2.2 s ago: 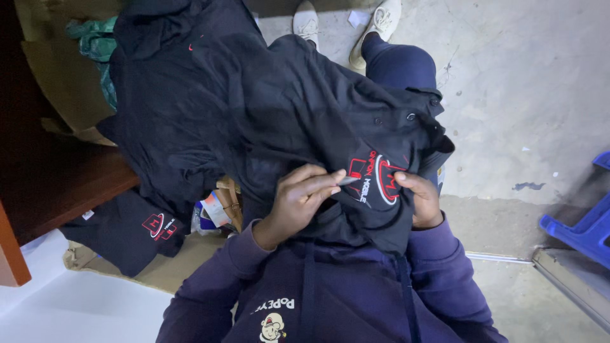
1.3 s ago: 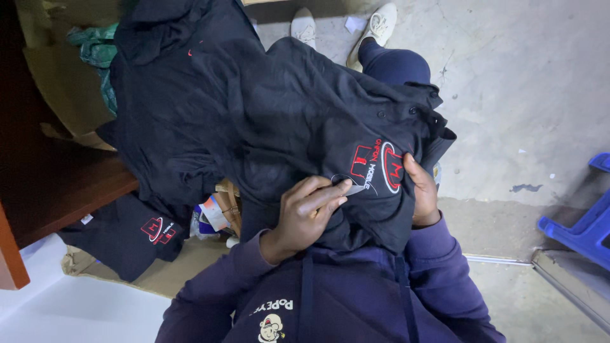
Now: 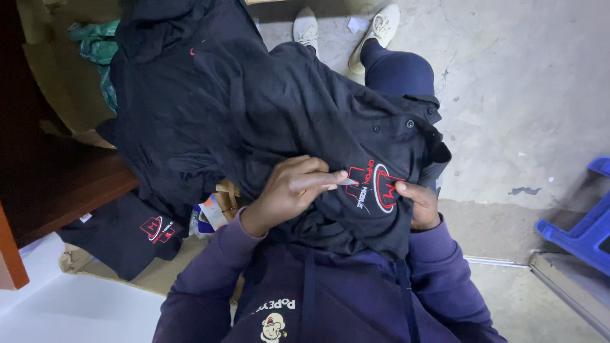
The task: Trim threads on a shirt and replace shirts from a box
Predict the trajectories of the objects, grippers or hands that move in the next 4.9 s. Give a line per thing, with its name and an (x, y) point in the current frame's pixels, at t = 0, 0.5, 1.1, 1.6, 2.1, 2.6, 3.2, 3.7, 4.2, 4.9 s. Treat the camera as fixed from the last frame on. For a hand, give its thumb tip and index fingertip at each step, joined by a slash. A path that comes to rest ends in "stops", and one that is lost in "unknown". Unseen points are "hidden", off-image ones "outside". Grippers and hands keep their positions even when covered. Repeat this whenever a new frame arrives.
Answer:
thread snips: (345, 181) (346, 175) (354, 247) (343, 223) (367, 182) (373, 186) (359, 201) (361, 202) (354, 200) hidden
left hand: (336, 188)/(345, 182) (345, 189)/(349, 173) (377, 264)/(395, 261) (364, 252)/(383, 247) (368, 200)/(375, 172) (371, 200)/(385, 186) (357, 217)/(367, 197) (361, 218)/(368, 198) (353, 214)/(358, 196) (357, 278)/(378, 281)
right hand: (400, 191)/(393, 158) (385, 195)/(383, 161) (418, 172)/(388, 157) (417, 176)/(410, 159) (406, 170)/(417, 142) (399, 173)/(410, 144) (410, 172)/(410, 154) (410, 173)/(408, 157) (414, 179)/(414, 163) (381, 196)/(369, 176)

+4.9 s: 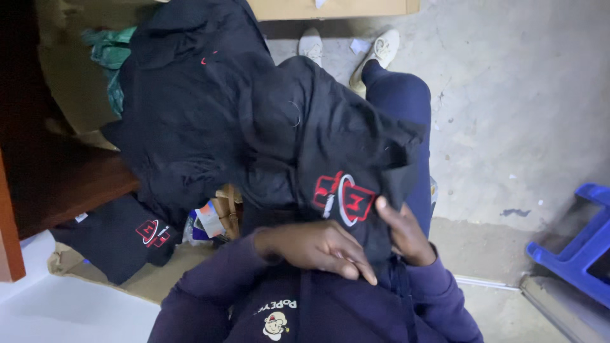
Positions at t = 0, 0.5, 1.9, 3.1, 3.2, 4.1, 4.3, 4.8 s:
thread snips: hidden hidden (80, 122) (305, 173) (239, 145) (356, 242) (364, 267) (312, 182)
black embroidered polo shirt: (334, 157) (331, 179) (433, 188) stops
black embroidered polo shirt: (189, 105) (189, 105) (268, 162) (322, 149) (319, 161) (328, 143) (331, 150) (313, 147)
left hand: (355, 282)/(375, 286) (328, 141)/(345, 118) (91, 129)/(96, 122) (302, 178)/(310, 180) (229, 157)/(236, 150) (350, 239)/(363, 239) (360, 257)/(371, 263) (324, 188)/(323, 165)
right hand: (378, 205)/(367, 187) (312, 278)/(320, 270) (327, 192)/(317, 194) (338, 244)/(337, 215) (339, 240)/(337, 213) (418, 167)/(408, 169) (393, 208)/(388, 192) (388, 193)/(376, 179)

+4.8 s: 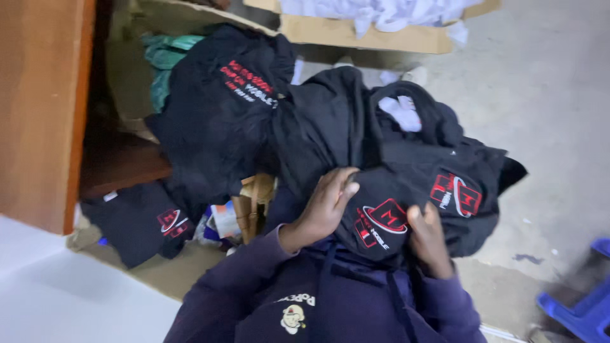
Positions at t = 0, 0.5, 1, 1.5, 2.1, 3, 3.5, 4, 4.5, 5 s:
thread snips: (347, 186) (366, 179) (370, 191) (371, 193) (364, 185) (360, 187) (364, 193) (365, 186) (364, 202) (365, 202)
black embroidered polo shirt: (348, 157) (363, 149) stops
left hand: (359, 192)/(360, 172) (375, 171)/(383, 145) (374, 205)/(376, 176) (380, 207)/(378, 185) (370, 196)/(370, 180) (357, 198)/(366, 183) (360, 200)/(367, 195) (363, 195)/(368, 185) (361, 213)/(369, 199) (362, 213)/(369, 198)
right hand: (415, 208)/(404, 195) (385, 208)/(395, 197) (391, 215)/(401, 189) (390, 225)/(395, 196) (391, 226)/(391, 194) (409, 215)/(404, 192) (405, 208)/(396, 189) (405, 219)/(401, 196) (404, 212)/(403, 191) (406, 211)/(405, 190)

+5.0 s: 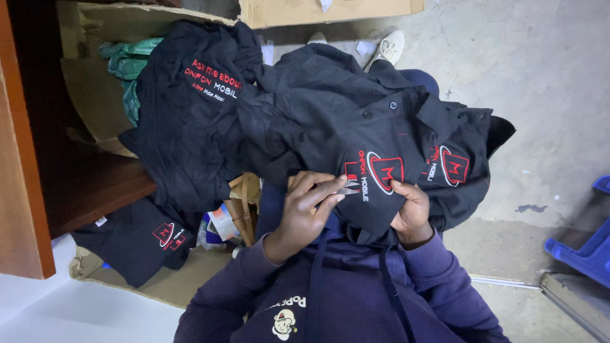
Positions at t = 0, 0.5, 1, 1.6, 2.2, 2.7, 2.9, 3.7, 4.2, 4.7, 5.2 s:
thread snips: (344, 189) (343, 184) (347, 179) (358, 197) (360, 194) (355, 194) (351, 195) (360, 193) (357, 185) (285, 164) (148, 128)
black embroidered polo shirt: (340, 131) (340, 130) (338, 131) (347, 130) (352, 128) (354, 127) (352, 127) (349, 128) (354, 126) (369, 154) (455, 184)
left hand: (343, 200)/(347, 184) (338, 194)/(344, 183) (344, 187)/(349, 178) (362, 211)/(360, 194) (365, 206)/(362, 191) (362, 206)/(358, 191) (360, 206)/(355, 192) (363, 204)/(362, 196) (357, 196)/(357, 189) (299, 157)/(303, 145) (167, 117)/(166, 109)
right hand: (392, 188)/(388, 166) (388, 190)/(386, 166) (386, 192)/(389, 169) (388, 170)/(383, 180) (386, 170)/(383, 182) (384, 170)/(382, 179) (381, 170)/(381, 179) (385, 167)/(380, 177) (383, 172)/(381, 177) (482, 197)/(488, 180) (434, 183)/(430, 184)

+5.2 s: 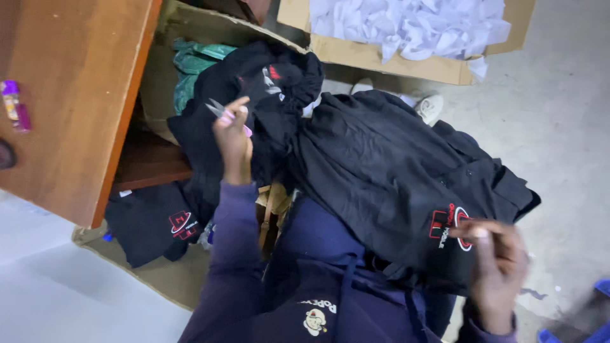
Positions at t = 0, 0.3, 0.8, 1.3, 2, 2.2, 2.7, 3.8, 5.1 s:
thread snips: (226, 116) (351, 286) (332, 208) (318, 152) (394, 297) (397, 294) (419, 296) (417, 229) (403, 213)
black embroidered polo shirt: (253, 105) (329, 153) (360, 180) (355, 168) (379, 176) (383, 185) (366, 171) (380, 190) (380, 192)
left hand: (245, 112)/(246, 105) (374, 310)/(401, 320) (344, 184)/(363, 148) (324, 162)/(334, 150) (393, 305)/(392, 304) (402, 303)/(398, 302) (416, 305)/(411, 303) (410, 243)/(424, 228) (398, 224)/(407, 207)
right hand: (482, 234)/(476, 234) (426, 188)/(412, 169) (409, 232)/(427, 204) (380, 233)/(399, 236) (468, 192)/(465, 181) (542, 230)/(482, 208) (424, 182)/(421, 165) (446, 232)/(418, 219) (431, 250)/(423, 219)

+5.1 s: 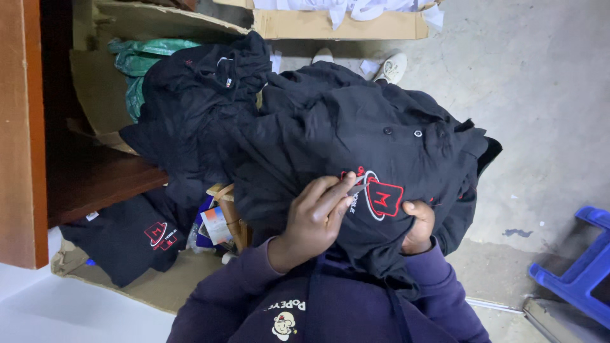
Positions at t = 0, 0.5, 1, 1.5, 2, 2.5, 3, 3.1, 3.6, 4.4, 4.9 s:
thread snips: (354, 189) (353, 185) (355, 186) (355, 182) (355, 180) (350, 192) (349, 193) (347, 187) (350, 188) (341, 184) (338, 185)
left hand: (351, 202)/(356, 182) (353, 198)/(356, 178) (352, 199)/(359, 184) (350, 196)/(356, 182) (348, 194)/(356, 180) (342, 202)/(353, 188) (341, 199)/(351, 194) (341, 196)/(348, 186) (344, 195)/(352, 187) (335, 194)/(343, 180) (333, 194)/(340, 180)
right hand: (400, 217)/(388, 187) (401, 214)/(385, 184) (403, 218)/(387, 192) (406, 220)/(384, 192) (404, 219)/(385, 188) (408, 207)/(395, 182) (415, 204)/(403, 185) (415, 206)/(403, 187) (406, 205)/(390, 186) (414, 204)/(401, 183) (401, 216)/(381, 185)

